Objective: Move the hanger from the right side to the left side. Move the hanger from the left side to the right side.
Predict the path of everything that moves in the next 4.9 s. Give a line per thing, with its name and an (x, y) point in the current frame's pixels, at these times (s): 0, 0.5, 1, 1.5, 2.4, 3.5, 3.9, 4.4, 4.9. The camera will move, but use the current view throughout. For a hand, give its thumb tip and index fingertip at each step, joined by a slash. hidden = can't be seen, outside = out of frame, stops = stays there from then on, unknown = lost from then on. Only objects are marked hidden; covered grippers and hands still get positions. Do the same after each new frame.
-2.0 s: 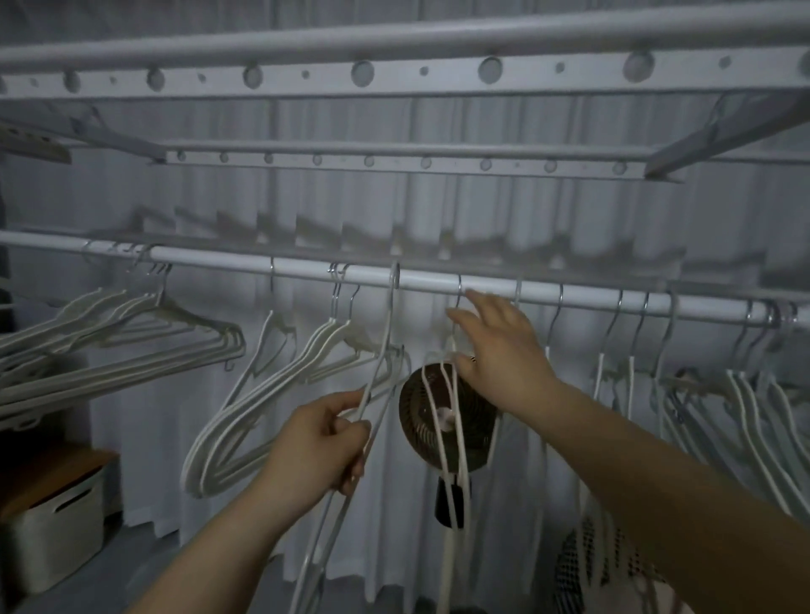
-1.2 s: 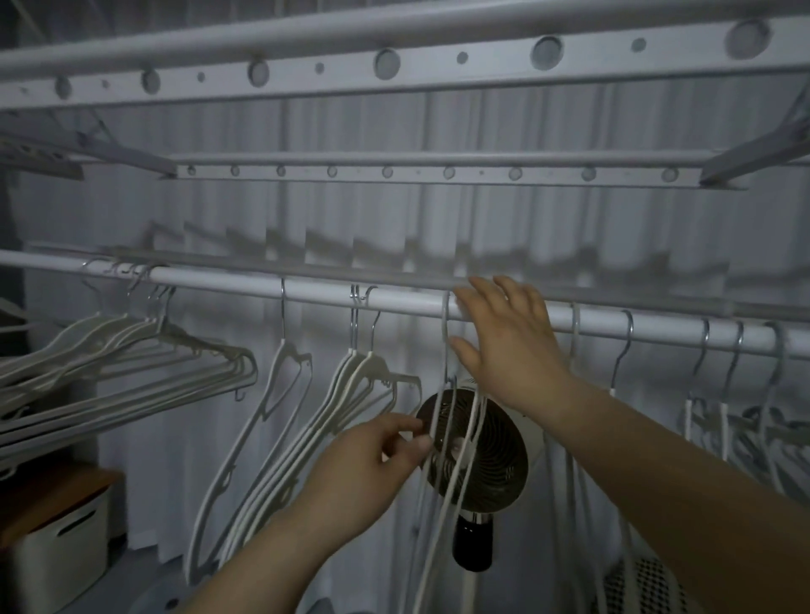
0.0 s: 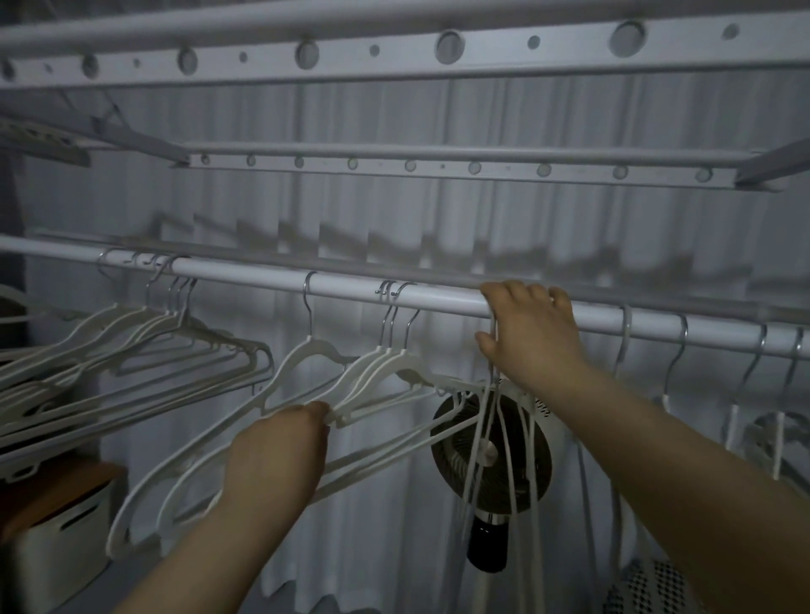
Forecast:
white plastic hanger with metal hook: (361, 437) (377, 442) (421, 463) (278, 604) hidden outside (371, 517) (437, 459) (444, 480)
left hand: (320, 409)/(328, 405) (335, 386)/(330, 388) (390, 408)/(387, 405) (227, 551)/(215, 553) unknown
right hand: (471, 326)/(478, 281) (501, 330)/(502, 284) (520, 344)/(514, 283) (383, 477)/(414, 472) unknown

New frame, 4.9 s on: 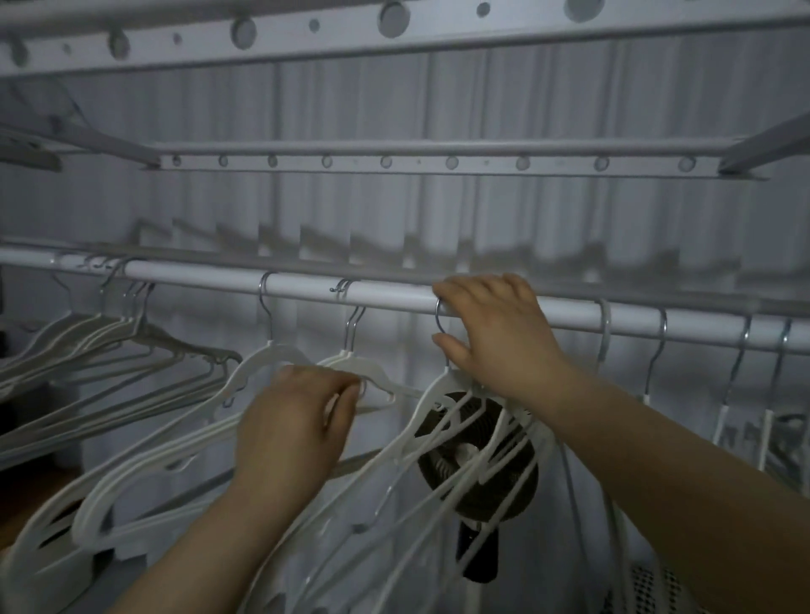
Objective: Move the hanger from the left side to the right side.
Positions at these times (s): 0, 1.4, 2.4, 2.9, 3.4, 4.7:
white plastic hanger with metal hook: (297, 437) (356, 440) outside hidden outside (350, 464)
left hand: (359, 387)/(359, 393) (339, 392)/(341, 395) unknown
right hand: (428, 327)/(424, 272) (469, 347)/(465, 318) outside outside outside (440, 333)/(440, 262)

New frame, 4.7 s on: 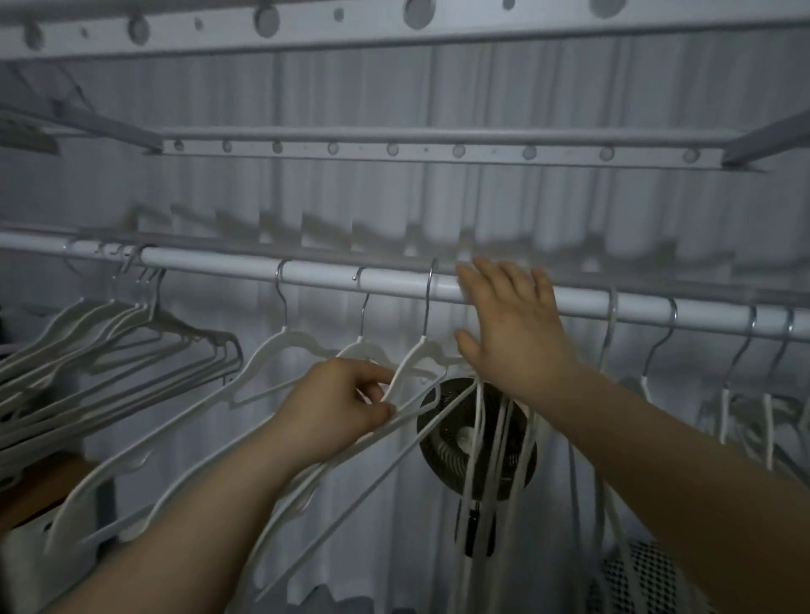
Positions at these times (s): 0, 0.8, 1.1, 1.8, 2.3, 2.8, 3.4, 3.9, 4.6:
white plastic hanger with metal hook: (370, 446) (424, 479) stops
white plastic hanger with metal hook: (310, 428) (316, 423) (332, 409) (270, 501) outside hidden hidden outside (347, 474)
left hand: (393, 406)/(414, 389) (293, 416)/(297, 408) (296, 399)/(302, 413) (206, 487)/(227, 488) outside unknown
right hand: (453, 320)/(454, 252) (438, 309)/(443, 265) (446, 309)/(447, 265) (354, 377)/(353, 347) outside outside outside (181, 476)/(223, 373) (459, 327)/(459, 269)

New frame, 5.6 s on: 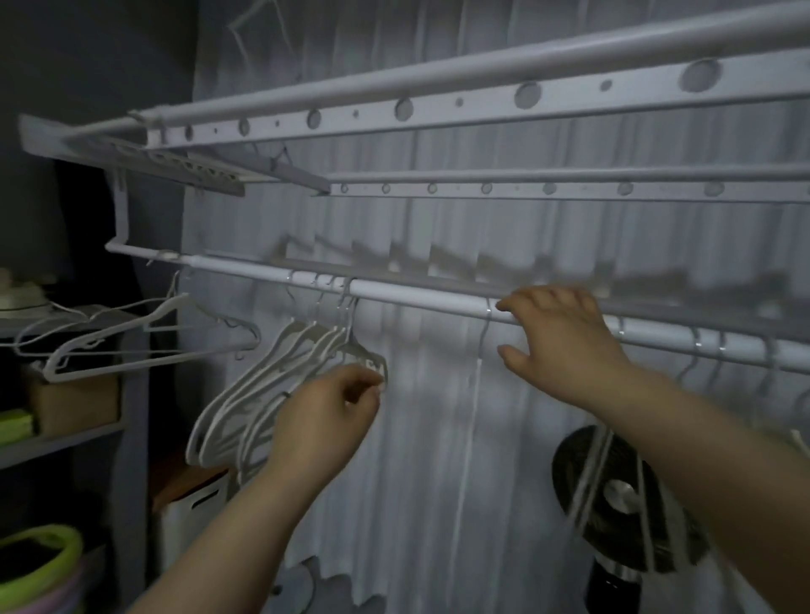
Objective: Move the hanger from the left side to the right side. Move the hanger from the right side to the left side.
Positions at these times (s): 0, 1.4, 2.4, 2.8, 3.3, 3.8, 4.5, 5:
thin white wire hanger: (316, 411) (352, 382) (209, 520) outside outside (222, 538) (321, 399) (324, 404)
left hand: (374, 381)/(382, 369) (323, 351)/(331, 351) (69, 532)/(75, 540) outside outside (211, 519)/(221, 494) (308, 373)/(317, 361) (319, 380)/(326, 375)
right hand: (489, 338)/(485, 289) (455, 324)/(458, 284) (289, 354)/(289, 367) (148, 455)/(148, 486) (186, 437)/(164, 471) (353, 361)/(350, 376) (428, 316)/(432, 283) (424, 314)/(431, 282)

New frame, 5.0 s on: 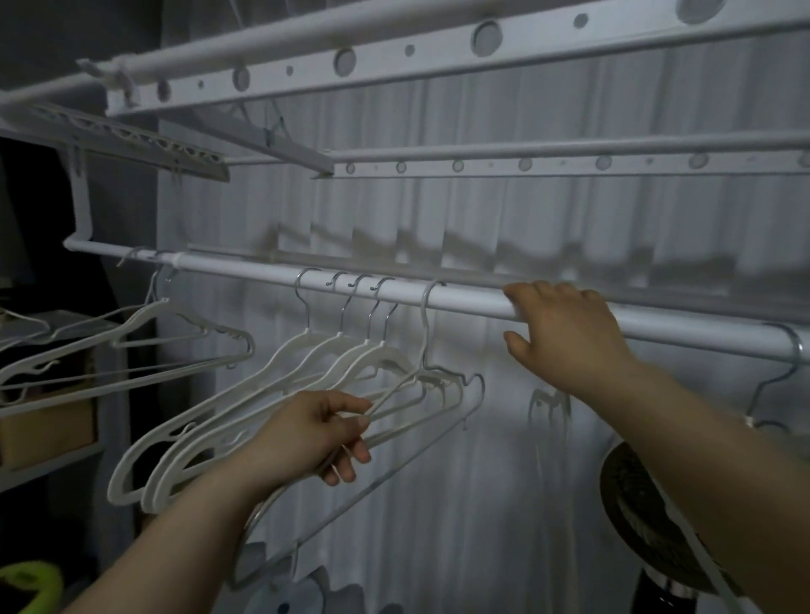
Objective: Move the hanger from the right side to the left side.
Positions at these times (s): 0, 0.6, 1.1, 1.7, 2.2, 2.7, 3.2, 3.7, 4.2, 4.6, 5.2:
thin white wire hanger: (373, 449) (394, 451) (394, 451) (394, 451) (394, 451) (394, 451) (394, 451) (394, 451) (394, 451) (394, 451) (388, 455)
white plastic hanger with metal hook: (329, 408) (329, 408) (330, 420) (366, 414) (349, 451) outside hidden hidden outside outside outside
left hand: (364, 417)/(375, 410) (295, 429)/(293, 388) (273, 424)/(258, 432) (314, 384)/(298, 406) (301, 431)/(277, 467) outside unknown
right hand: (496, 323)/(498, 281) (495, 324)/(501, 284) (513, 339)/(515, 299) (511, 332)/(514, 285) (511, 352)/(509, 315) (282, 505)/(296, 501) outside outside (104, 598)/outside (301, 421)/(299, 396) (323, 432)/(340, 446)

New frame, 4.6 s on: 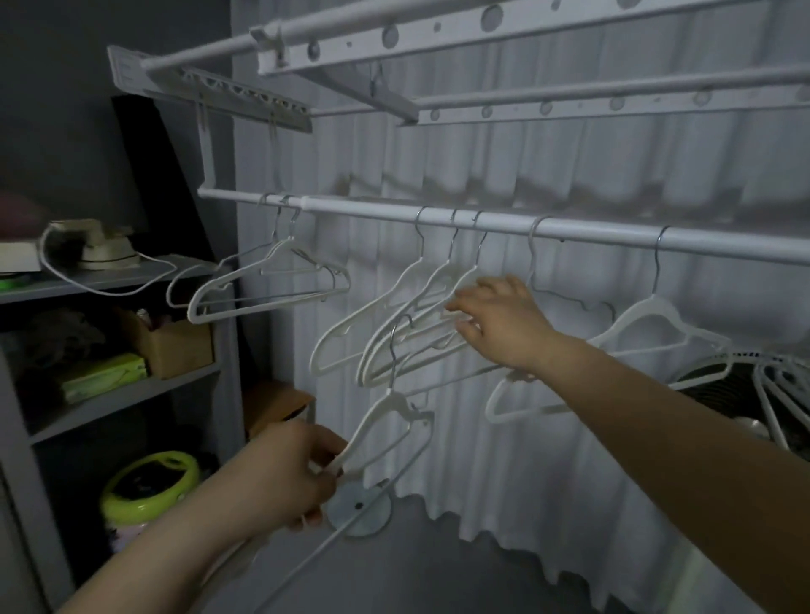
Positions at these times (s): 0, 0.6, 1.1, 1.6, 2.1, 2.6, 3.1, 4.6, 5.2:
thin white wire hanger: (519, 339) (520, 346) (541, 377) (526, 347) stops
white plastic hanger with metal hook: (352, 481) (329, 460) (435, 384) (504, 331) (512, 345) stops
white plastic hanger with metal hook: (437, 327) (437, 327) (437, 327) (437, 327) (450, 326) (457, 316) (450, 361) outside (327, 557)
left hand: (335, 468)/(360, 468) (307, 441)/(331, 438) (423, 365)/(449, 360) (499, 314)/(523, 310) (473, 279)/(465, 271) (458, 283)/(461, 285) (443, 325)/(447, 325) outside/(228, 599) (303, 551)/(337, 535)
right hand: (453, 320)/(442, 306) (458, 334)/(466, 347) (524, 317)/(519, 268) (560, 260)/(557, 217) (530, 240)/(533, 206) (533, 235)/(538, 216) (536, 265)/(535, 248) (256, 469)/(251, 519) (396, 429)/(397, 419)

